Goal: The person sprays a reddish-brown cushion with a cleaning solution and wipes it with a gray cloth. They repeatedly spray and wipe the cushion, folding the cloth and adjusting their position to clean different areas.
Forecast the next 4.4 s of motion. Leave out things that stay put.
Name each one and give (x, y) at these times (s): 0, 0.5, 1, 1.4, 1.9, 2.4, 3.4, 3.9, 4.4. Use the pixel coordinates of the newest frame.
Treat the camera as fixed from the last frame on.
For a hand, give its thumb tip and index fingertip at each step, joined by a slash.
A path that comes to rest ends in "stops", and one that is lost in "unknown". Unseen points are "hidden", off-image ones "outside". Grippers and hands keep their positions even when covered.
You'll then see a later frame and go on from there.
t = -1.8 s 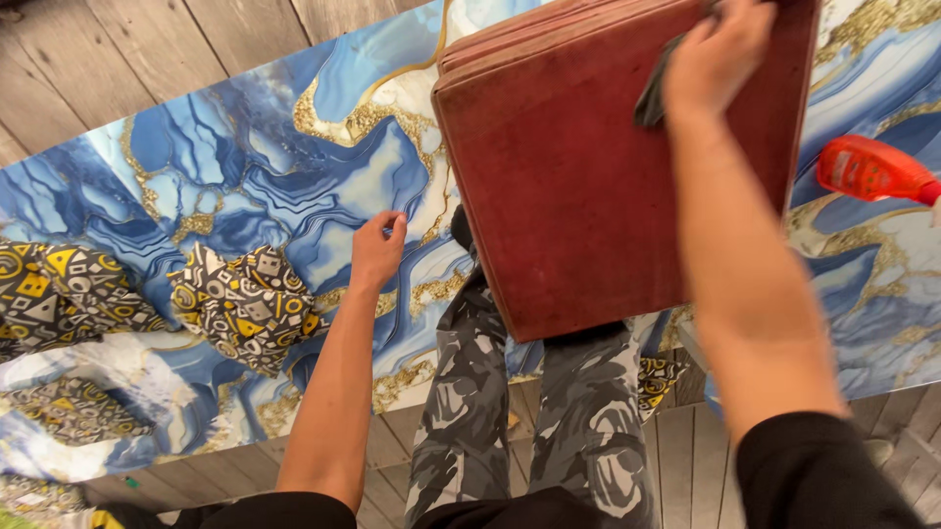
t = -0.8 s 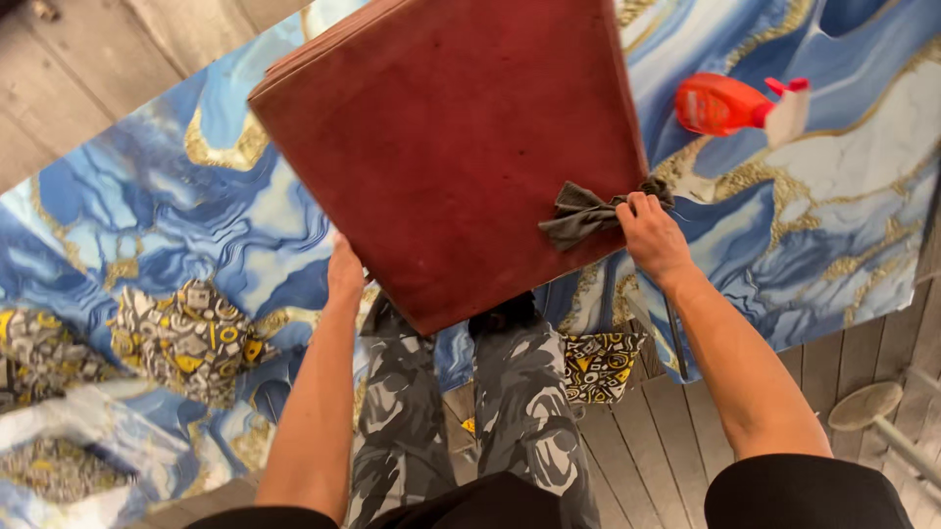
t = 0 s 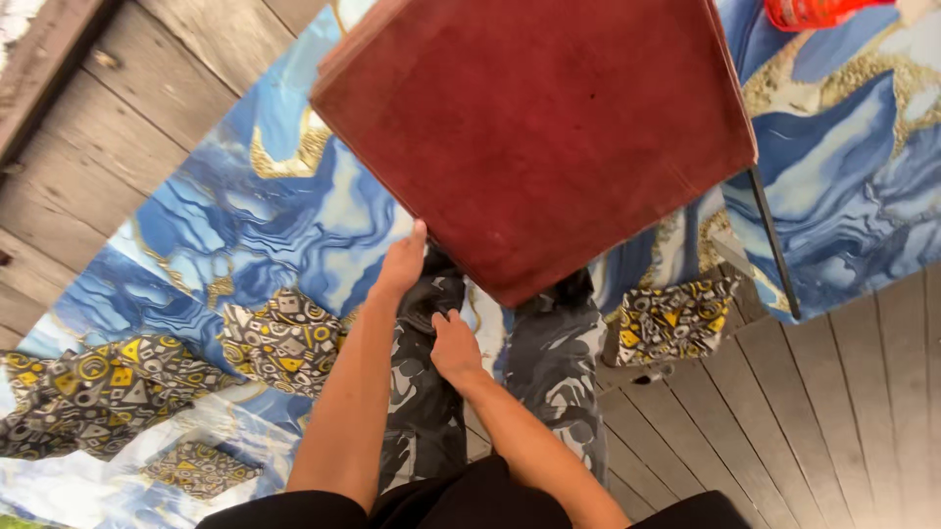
gray cloth: (432, 306) (562, 153) (443, 312) (506, 376) outside outside outside (432, 520) (470, 522)
left hand: (427, 214)/(432, 241) (389, 212)/(391, 207) (424, 239)/(419, 229) (507, 342)/(516, 344) outside outside/(499, 510) outside/(427, 508) outside/(393, 476) outside/(404, 490)
right hand: (442, 334)/(432, 320) (560, 200)/(578, 177) (445, 316)/(446, 312) (518, 409)/(515, 398) outside outside/(528, 520) outside outside/(460, 509) outside/(538, 503)

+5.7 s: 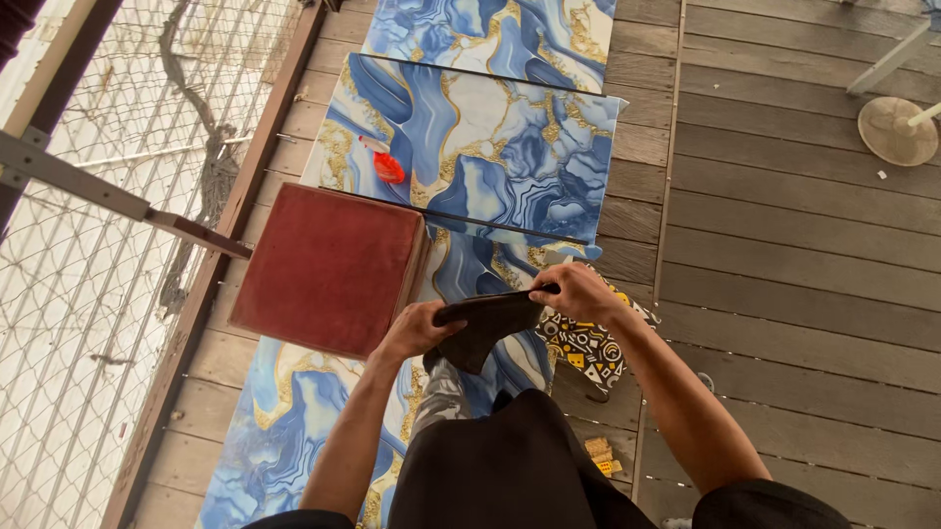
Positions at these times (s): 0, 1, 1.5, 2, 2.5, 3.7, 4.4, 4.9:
gray cloth: (488, 322) (447, 180) (442, 186) (449, 203) (476, 186) (696, 133) (741, 11) outside
red-orange spray bottle: (385, 163) (385, 163) (385, 163) (393, 170) (444, 182) (676, 127) (700, 25) outside
left hand: (461, 322)/(443, 328) (447, 183)/(440, 183) (392, 139)/(381, 167) (394, 139)/(391, 150) (453, 156)/(451, 163) (701, 114)/(701, 102) outside outside
right hand: (533, 297)/(535, 291) (455, 175)/(446, 186) (440, 177)/(436, 186) (457, 201)/(454, 210) (491, 181)/(487, 190) (699, 133)/(688, 138) outside/(743, 5) outside

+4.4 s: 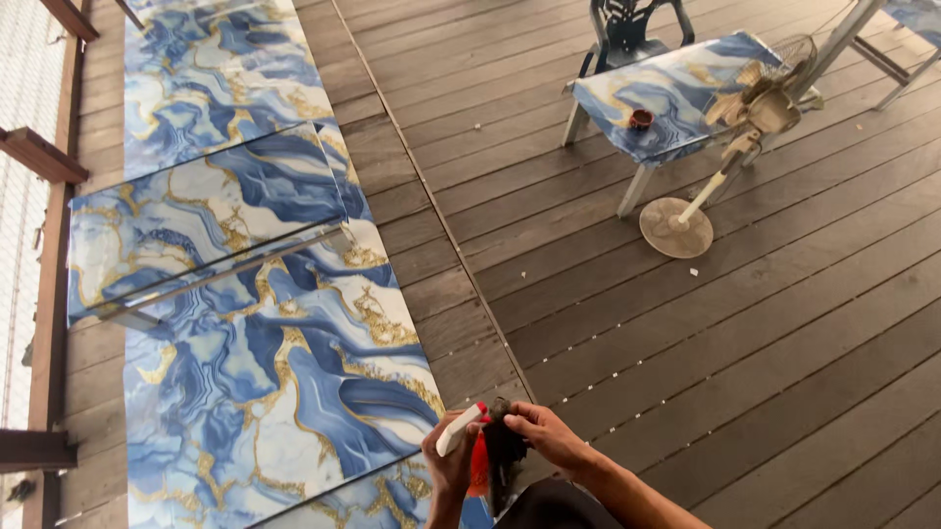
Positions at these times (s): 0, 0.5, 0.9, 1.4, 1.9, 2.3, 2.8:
gray cloth: (503, 441) (479, 347) (460, 229) (451, 168) (403, 100) (369, 59) (363, 1)
red-orange spray bottle: (472, 448) (446, 366) (432, 271) (432, 198) (383, 123) (335, 74) (326, 29)
left hand: (477, 419)/(476, 413) (448, 341)/(445, 346) (433, 248)/(431, 252) (430, 175)/(429, 180) (384, 100)/(384, 108) (337, 51)/(337, 58) (328, 5)/(326, 16)
right hand: (509, 419)/(501, 425) (480, 328)/(474, 333) (462, 223)/(460, 231) (450, 157)/(450, 167) (405, 95)/(403, 103) (373, 51)/(375, 58) outside

